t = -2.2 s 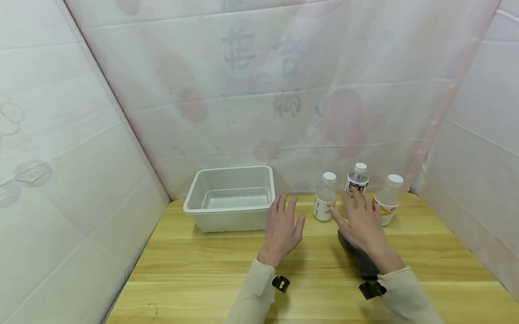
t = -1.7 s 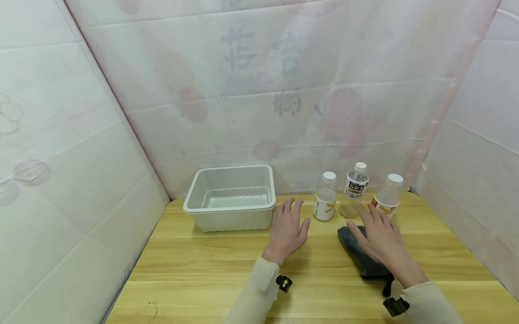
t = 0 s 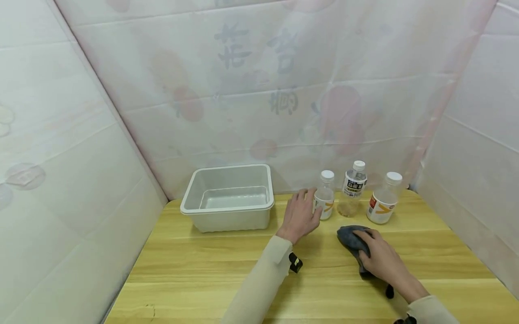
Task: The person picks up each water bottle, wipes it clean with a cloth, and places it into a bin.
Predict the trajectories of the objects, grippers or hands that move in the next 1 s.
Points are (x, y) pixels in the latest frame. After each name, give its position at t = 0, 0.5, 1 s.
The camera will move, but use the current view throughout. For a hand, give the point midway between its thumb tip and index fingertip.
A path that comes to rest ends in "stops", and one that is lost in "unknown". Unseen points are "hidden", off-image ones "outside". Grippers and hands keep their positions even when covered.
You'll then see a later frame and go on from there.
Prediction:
dark gray cloth: (362, 249) (365, 240) (366, 233)
left hand: (326, 198) (329, 190) (334, 186)
right hand: (365, 244) (373, 236) (375, 229)

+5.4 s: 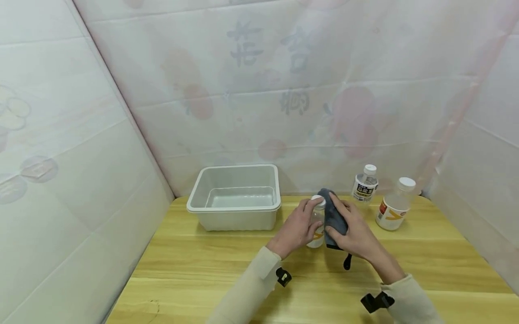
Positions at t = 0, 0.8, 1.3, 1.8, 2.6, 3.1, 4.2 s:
dark gray cloth: (335, 219) (336, 220) (337, 223) (338, 228) (336, 237) (337, 242) (340, 244)
right hand: (339, 210) (342, 213) (342, 215) (344, 220) (343, 229) (342, 235) (345, 236)

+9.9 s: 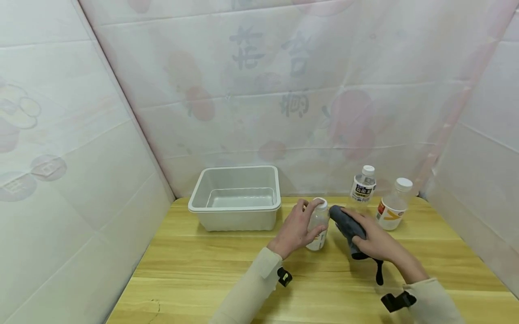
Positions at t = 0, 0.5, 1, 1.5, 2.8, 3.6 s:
dark gray cloth: (351, 231) (351, 226) (350, 222) (348, 220) (344, 223) (342, 230)
right hand: (357, 223) (357, 219) (356, 214) (353, 212) (345, 214) (344, 219)

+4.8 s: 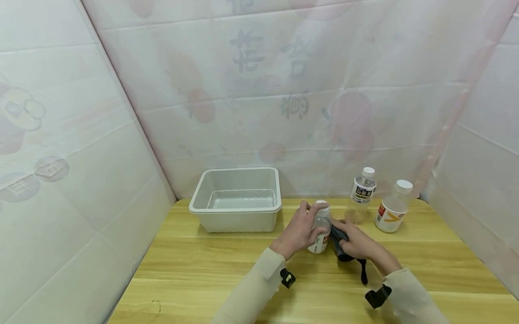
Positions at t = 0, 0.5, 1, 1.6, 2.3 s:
right hand: (343, 231) (343, 240) (342, 243) (343, 235) (346, 225)

